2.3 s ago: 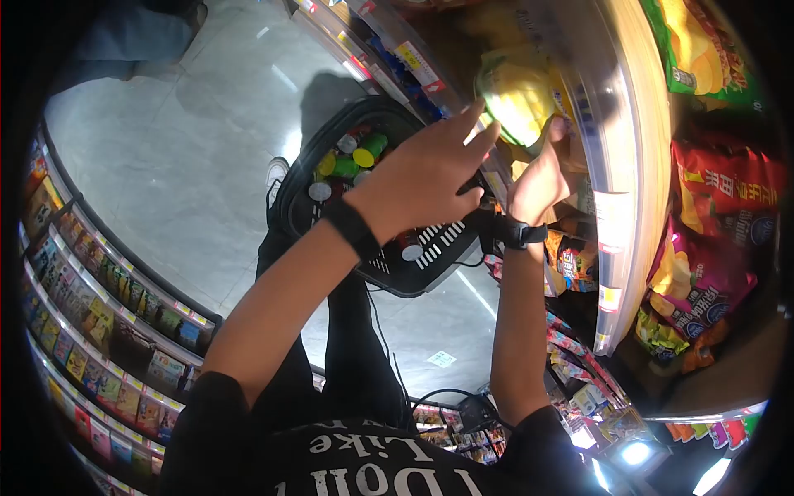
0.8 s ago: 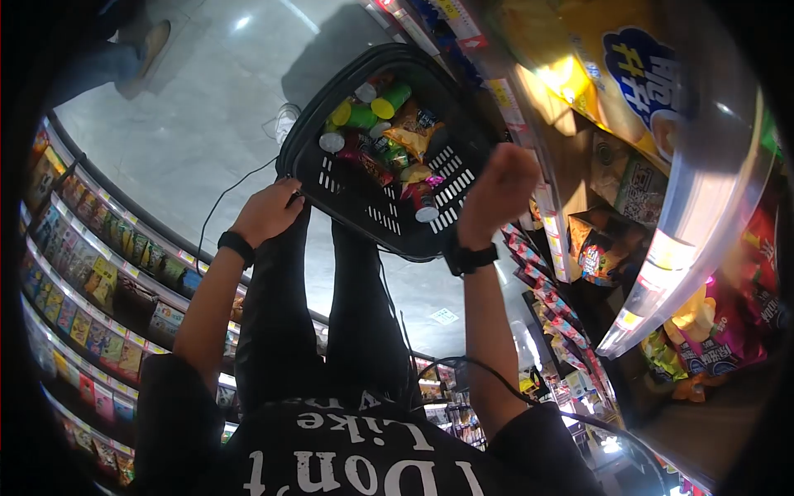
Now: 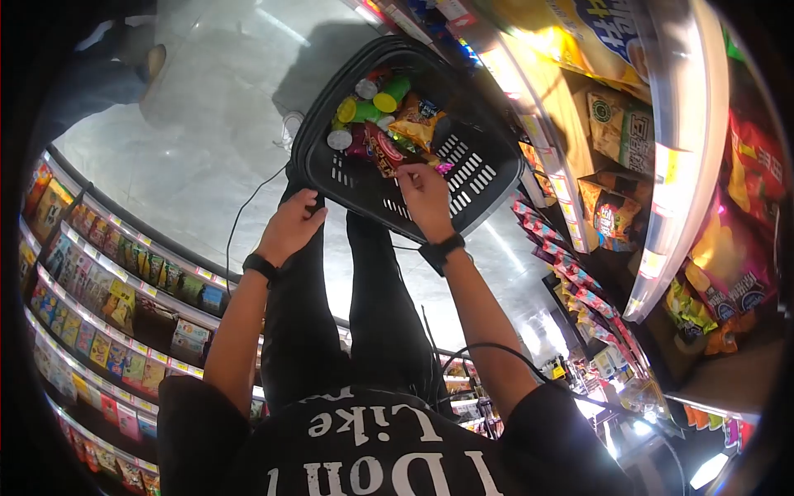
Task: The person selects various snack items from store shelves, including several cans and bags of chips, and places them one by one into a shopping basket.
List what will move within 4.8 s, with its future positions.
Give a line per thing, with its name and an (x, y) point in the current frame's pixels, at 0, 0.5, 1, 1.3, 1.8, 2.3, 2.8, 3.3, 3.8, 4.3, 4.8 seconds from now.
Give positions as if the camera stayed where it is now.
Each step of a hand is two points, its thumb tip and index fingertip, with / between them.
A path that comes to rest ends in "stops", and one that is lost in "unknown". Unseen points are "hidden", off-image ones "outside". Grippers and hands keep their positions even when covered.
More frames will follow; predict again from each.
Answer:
black shopping basket: (403, 143) (403, 143) (403, 143) (403, 143) (401, 133) (368, 122) (329, 97) stops
red potato chip bag: (387, 151) (396, 212) (407, 208) (406, 203) (395, 212) (425, 205) (463, 210) (462, 191) (448, 177) (436, 155) (471, 118)
left hand: (322, 210)/(312, 192) (380, 220)/(389, 207) (399, 224)/(402, 206) (392, 216)/(393, 202) (334, 170)/(327, 154) (280, 147)/(278, 132) (307, 161)/(298, 148) (403, 175)/(397, 155) (440, 189)/(435, 182) (427, 175)/(423, 168) (412, 163)/(411, 161)
right hand: (401, 174)/(400, 170) (446, 203)/(440, 212) (437, 222)/(452, 200) (414, 225)/(412, 211) (399, 226)/(402, 216) (422, 218)/(433, 207) (481, 213)/(472, 205) (483, 193)/(466, 186) (464, 184)/(450, 178) (435, 174)/(435, 169) (485, 120)/(491, 118)

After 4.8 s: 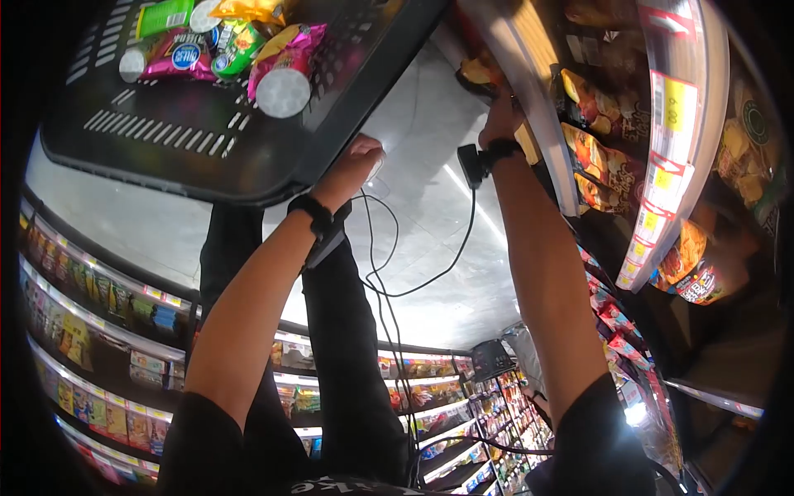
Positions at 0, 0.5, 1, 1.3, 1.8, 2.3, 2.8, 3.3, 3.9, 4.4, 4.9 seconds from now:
red chip can with white lid: (285, 84) (285, 84) (285, 84) (285, 84) (286, 84) (308, 115) (269, 254) hidden hidden hidden hidden
left hand: (380, 151)/(381, 145) (310, 182)/(314, 167) (351, 180)/(365, 193) (323, 180)/(351, 199) (286, 166)/(346, 180) (313, 200)/(381, 225) (162, 253)/(267, 240) unknown
right hand: (506, 82)/(512, 80) (499, 77)/(516, 79) (471, 53)/(453, 42) (275, 61)/outside (251, 111)/(308, 53) (282, 144)/(319, 86) (293, 412)/(337, 306) unknown

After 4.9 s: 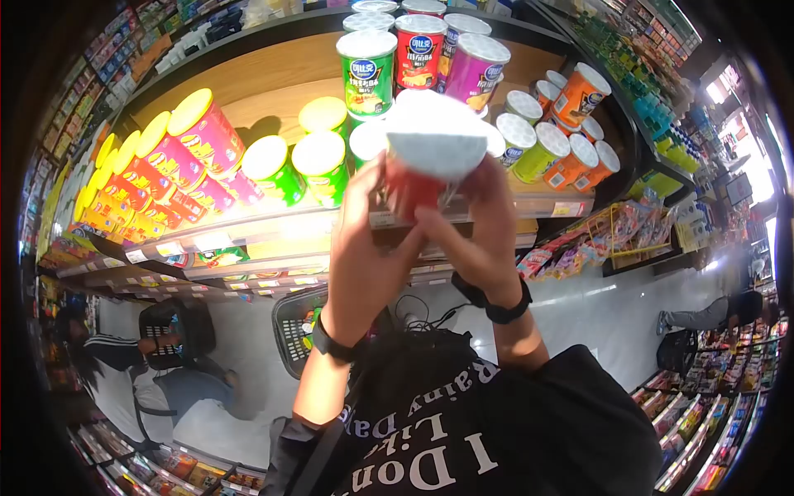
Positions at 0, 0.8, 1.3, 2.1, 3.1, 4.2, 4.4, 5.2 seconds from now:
red chip can with white lid: (428, 161) (437, 102) stops
green chip can with yellow lid: (304, 339) (304, 339) (304, 339) (311, 339) (301, 345) (402, 287) (425, 248) (410, 306)
left hand: (425, 220)/(386, 165) (303, 298)/(285, 282) (273, 382)/(270, 378) (318, 335)/(313, 341) (298, 351)/(310, 354) (399, 304)/(380, 261) (408, 266)/(389, 238) (396, 318)/(414, 254)
right hand: (421, 215)/(461, 141) (428, 142)/(505, 100) (297, 289)/(277, 279) (387, 327)/(391, 315) (344, 336)/(339, 318) (425, 320)/(406, 266) (443, 292)/(429, 226) (436, 358)/(449, 301)

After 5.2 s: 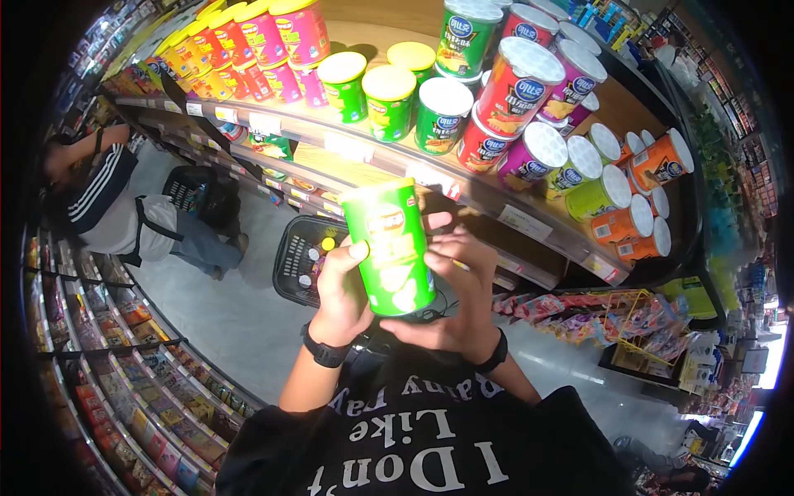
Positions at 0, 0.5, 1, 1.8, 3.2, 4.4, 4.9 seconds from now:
green chip can with yellow lid: (390, 248) (396, 238) (419, 253) (384, 227) (330, 116) (391, 46) (391, 46)
left hand: (362, 238)/(422, 202) (377, 243)/(392, 212) (393, 252)/(414, 231) (363, 243)/(369, 215) (268, 213)/(272, 169) (277, 268)/(280, 264) (283, 310)/(285, 308)
right hand: (388, 316)/(425, 259) (417, 295)/(417, 278) (433, 310)/(460, 247) (411, 278)/(419, 227) (318, 158)/(352, 104) (328, 181)/(325, 157) (326, 257)/(317, 246)

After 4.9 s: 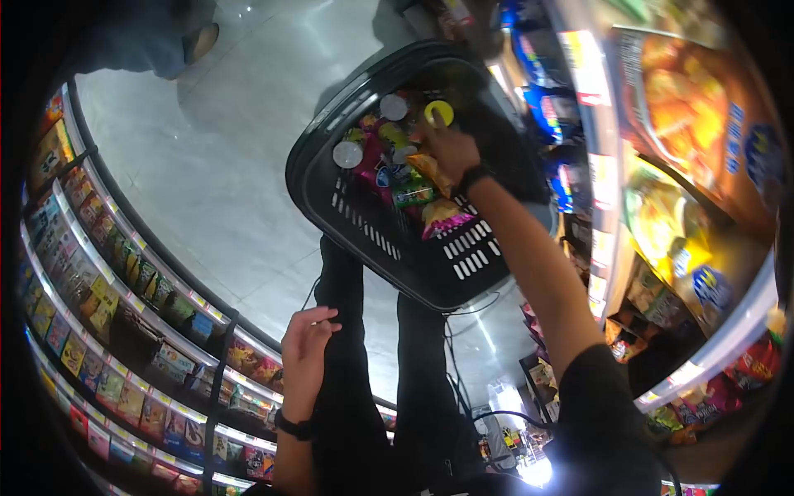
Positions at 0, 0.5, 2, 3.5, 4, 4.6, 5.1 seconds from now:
green chip can with yellow lid: (438, 117) (429, 171) outside hidden hidden hidden hidden
right hand: (433, 153)/(430, 117) (425, 187)/(450, 151) unknown

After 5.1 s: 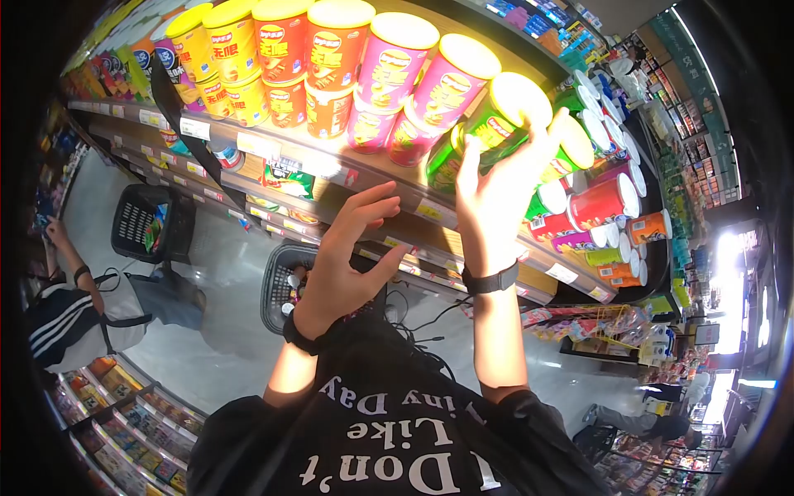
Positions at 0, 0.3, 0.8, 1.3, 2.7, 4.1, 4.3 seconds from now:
green chip can with yellow lid: (502, 118) (510, 134) stops
lime chip can with white lid: (289, 310) (289, 310) (289, 310) (289, 310) (302, 288) (426, 309) (421, 306)
left hand: (397, 249)/(399, 202) (388, 247)/(387, 202) (329, 261)/(321, 227) (297, 325)/(292, 323) (285, 294)/(296, 301) (395, 348)/(395, 290) (399, 353)/(400, 295)
right hand: (481, 140)/(535, 107) (474, 132)/(543, 101) (457, 187)/(497, 158) (351, 296)/(339, 287) (399, 305)/(394, 301) (430, 357)/(452, 299) (428, 353)/(449, 295)

